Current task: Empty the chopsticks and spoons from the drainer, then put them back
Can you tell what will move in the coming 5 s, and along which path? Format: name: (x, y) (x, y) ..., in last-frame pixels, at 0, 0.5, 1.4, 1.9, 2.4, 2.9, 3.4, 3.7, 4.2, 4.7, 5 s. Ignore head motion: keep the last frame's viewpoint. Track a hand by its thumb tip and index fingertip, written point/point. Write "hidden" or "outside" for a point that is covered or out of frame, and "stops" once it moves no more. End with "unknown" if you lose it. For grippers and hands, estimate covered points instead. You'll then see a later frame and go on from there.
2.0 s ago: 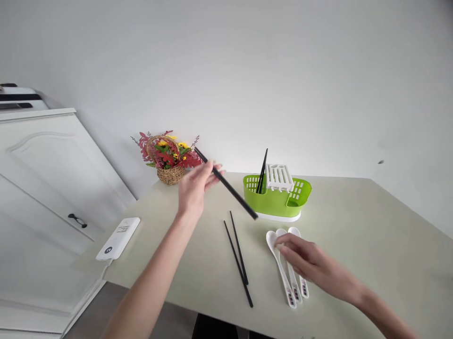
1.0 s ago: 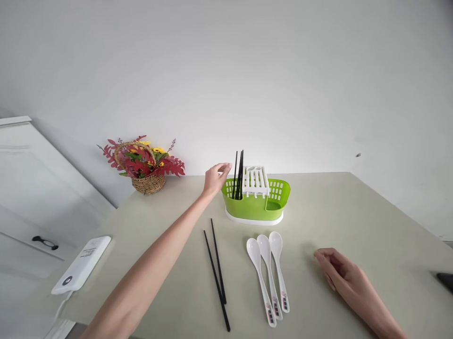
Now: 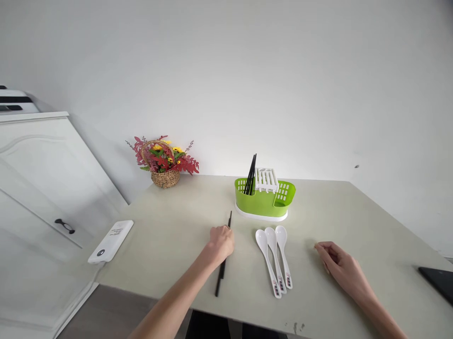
pair of black chopsticks: (224, 254) (218, 216) (216, 214) (231, 232) (253, 160) (241, 180) hidden hidden hidden hidden hidden
white spoon: (284, 256) (284, 256) (284, 256) (284, 256) (284, 256) (284, 256) (284, 256) (284, 256) (292, 252) (256, 172) (246, 182)
left hand: (228, 241)/(229, 244) (220, 216)/(221, 220) (218, 222)/(219, 221) (236, 238)/(240, 239) (222, 223)/(225, 228) (222, 222)/(223, 230) (222, 222)/(224, 228) (223, 223)/(224, 228) (223, 223)/(223, 229) stops
right hand: (316, 248)/(316, 253) (316, 250)/(316, 253) (312, 247)/(314, 251) (230, 209)/(235, 215) (263, 137)/(267, 147) (240, 161)/(244, 166) (270, 204)/(271, 209) (286, 234)/(285, 228) (292, 225)/(292, 229) (272, 161)/(270, 157) (257, 179)/(249, 178)

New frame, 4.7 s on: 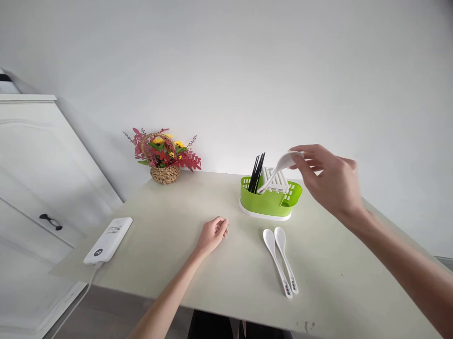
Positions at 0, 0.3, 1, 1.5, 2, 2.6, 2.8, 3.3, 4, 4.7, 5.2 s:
white spoon: (277, 169) (259, 180) (258, 191) stops
white spoon: (286, 259) (286, 259) (286, 259) (285, 256) (302, 204) (249, 184) (246, 189) stops
white spoon: (277, 262) (277, 262) (277, 262) (277, 262) (277, 262) (277, 262) (277, 262) (277, 262) (264, 266) (222, 165) (243, 178)
left hand: (229, 221)/(229, 228) (229, 223)/(229, 231) (229, 223)/(230, 231) (231, 222)/(230, 228) (229, 223)/(229, 230) (229, 226)/(230, 233) (230, 226)/(231, 233) (230, 226)/(231, 233) (236, 228)/(237, 233) (209, 165)/(208, 166) (235, 177)/(242, 177)
right hand: (296, 158)/(290, 155) (270, 177)/(261, 176) (273, 201)/(263, 193) (281, 231)/(280, 236) (310, 181)/(304, 176) (254, 181)/(252, 181) (251, 188)/(250, 190) (261, 213)/(255, 209) (258, 248)/(267, 261) (303, 249)/(298, 243) (305, 248)/(300, 242)

